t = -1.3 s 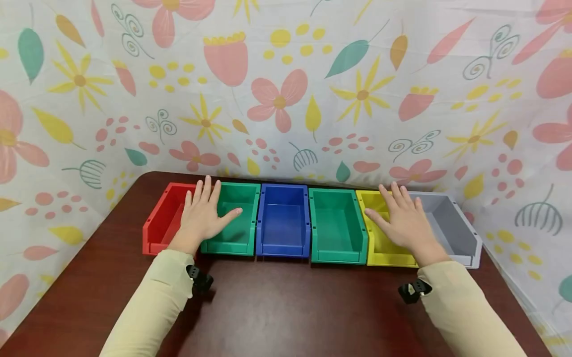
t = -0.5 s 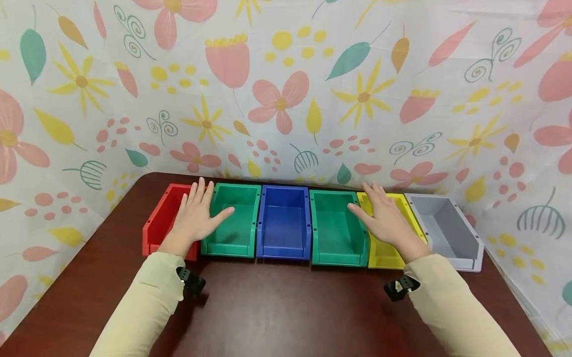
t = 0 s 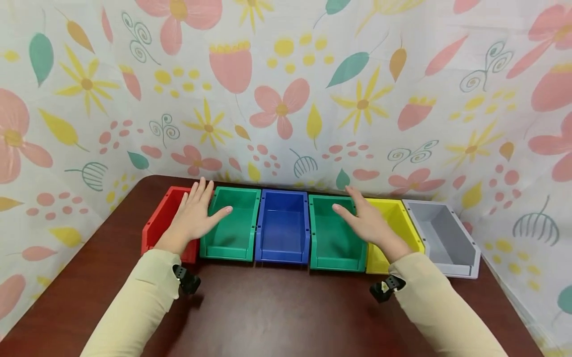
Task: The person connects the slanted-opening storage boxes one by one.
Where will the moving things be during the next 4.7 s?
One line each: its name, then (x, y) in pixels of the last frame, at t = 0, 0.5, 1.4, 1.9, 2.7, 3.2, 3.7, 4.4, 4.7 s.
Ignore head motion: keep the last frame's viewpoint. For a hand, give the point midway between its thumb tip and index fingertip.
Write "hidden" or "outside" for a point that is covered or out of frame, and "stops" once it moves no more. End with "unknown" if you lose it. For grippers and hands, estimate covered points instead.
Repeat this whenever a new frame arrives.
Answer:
red storage bin: (166, 221) (166, 221) (166, 221) (166, 221) (169, 213) (167, 212) (169, 211) stops
green storage bin: (231, 224) (231, 224) (231, 224) (231, 224) (225, 217) (227, 213) (226, 212) (230, 202) (232, 201)
right hand: (351, 196) (328, 191) (284, 191) (273, 187) (254, 204) (260, 200) (259, 196) (264, 179) (266, 183)

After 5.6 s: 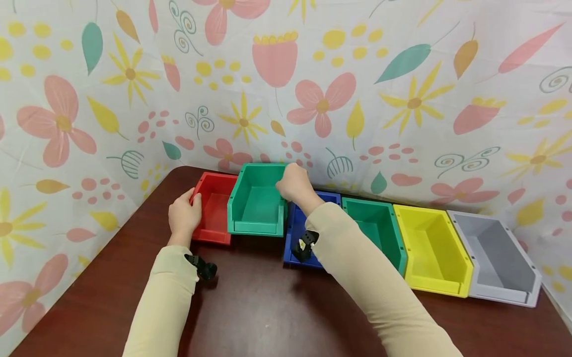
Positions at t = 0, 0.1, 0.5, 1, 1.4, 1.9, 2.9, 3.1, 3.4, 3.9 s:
green storage bin: (258, 200) (259, 200) (261, 203) (260, 204) (260, 204) (260, 206) (260, 212) stops
right hand: (294, 185) (294, 187) (293, 189) (248, 187) stops

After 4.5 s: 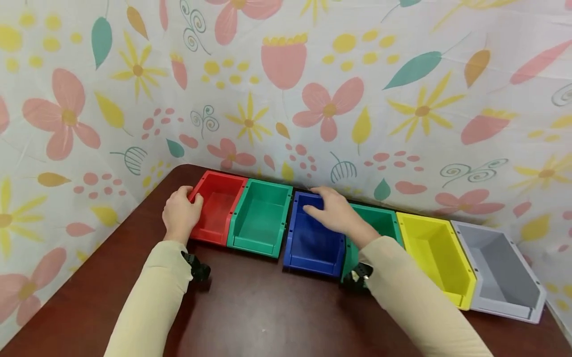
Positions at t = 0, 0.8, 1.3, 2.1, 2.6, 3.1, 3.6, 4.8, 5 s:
red storage bin: (215, 207) (203, 205) stops
blue storage bin: (316, 234) (316, 234) (310, 229) (308, 227) (312, 221) (313, 216) stops
left hand: (204, 190) (255, 193) (250, 193) stops
right hand: (316, 197) (353, 200) (346, 202) (342, 207) (348, 202) (349, 199) (344, 197) (306, 197) (297, 199)

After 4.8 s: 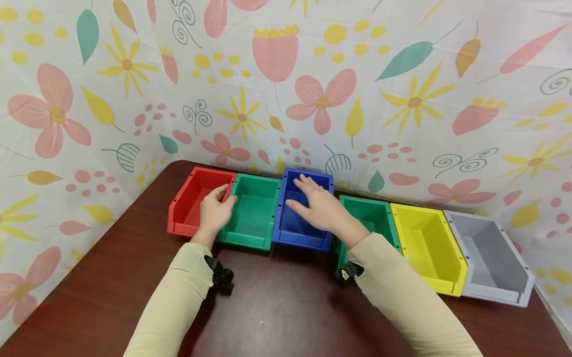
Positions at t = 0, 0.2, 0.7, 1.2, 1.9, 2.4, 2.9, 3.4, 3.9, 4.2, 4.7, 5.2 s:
blue storage bin: (304, 209) (304, 210) (304, 209) (304, 209) (304, 210) (303, 213) (303, 215) (302, 218) (303, 220) stops
right hand: (300, 191) (292, 193) (288, 196) unknown

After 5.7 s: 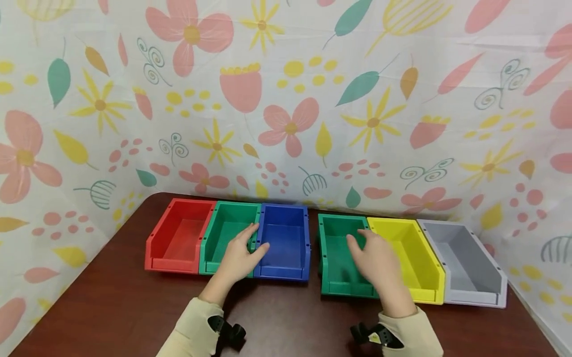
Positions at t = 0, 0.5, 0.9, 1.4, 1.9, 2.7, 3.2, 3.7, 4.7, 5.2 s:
green storage bin: (346, 255) (334, 249) (333, 247) (332, 246) (335, 240) (337, 235) (337, 234) (336, 235) (334, 236) (331, 235)
right hand: (362, 233) (362, 231) (364, 226) (366, 230) (371, 225) (373, 222) (373, 220) (371, 221) (365, 216) (332, 215)

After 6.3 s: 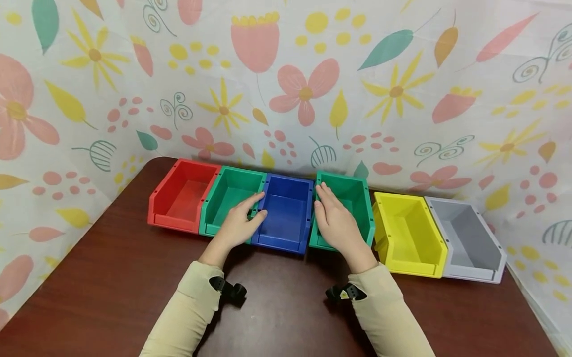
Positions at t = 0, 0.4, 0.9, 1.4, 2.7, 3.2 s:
right hand: (325, 195) (324, 195) (323, 198) (323, 201) (342, 199) (405, 211)

